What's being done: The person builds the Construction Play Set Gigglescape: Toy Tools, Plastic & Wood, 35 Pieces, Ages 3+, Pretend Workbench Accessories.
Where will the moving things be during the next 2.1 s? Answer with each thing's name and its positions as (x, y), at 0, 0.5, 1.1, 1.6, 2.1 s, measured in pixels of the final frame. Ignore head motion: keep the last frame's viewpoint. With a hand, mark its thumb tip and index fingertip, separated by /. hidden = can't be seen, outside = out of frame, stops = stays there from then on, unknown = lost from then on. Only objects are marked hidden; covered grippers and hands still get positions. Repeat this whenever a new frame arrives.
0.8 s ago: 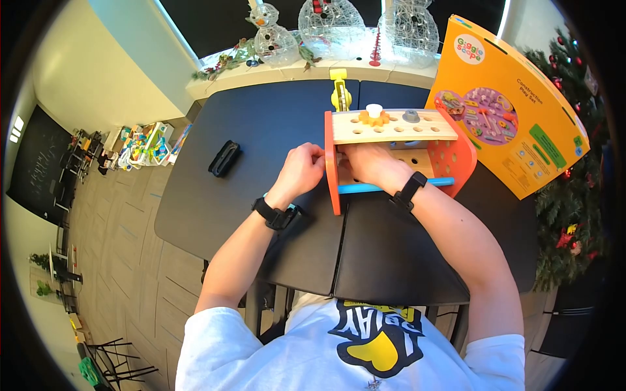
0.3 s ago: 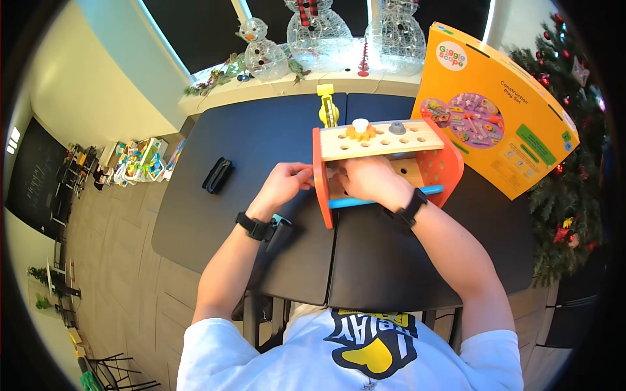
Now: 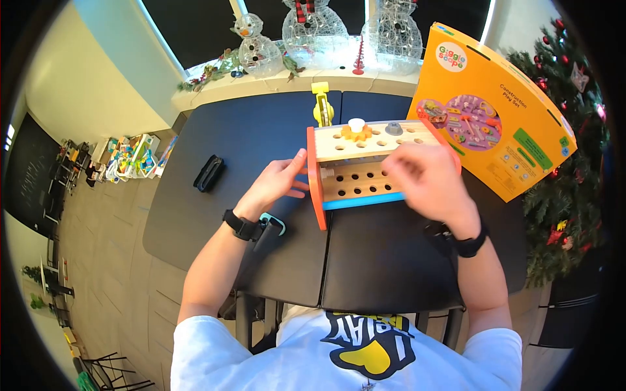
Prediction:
wooden toy workbench with red sides: (377, 164) (379, 161) (374, 148) (366, 153) (357, 156)
teal toy strip with holes: (274, 223) (274, 223) (274, 223) (274, 223) (269, 207)
left hand: (303, 148)/(312, 166) (308, 129)/(323, 150) (313, 166)/(310, 129) (298, 191)/(286, 153) (284, 218)/(261, 183)
right hand: (388, 167)/(392, 166) (437, 117)/(418, 127) (447, 139)/(435, 120) (438, 146)/(432, 141) (432, 157)/(426, 128)

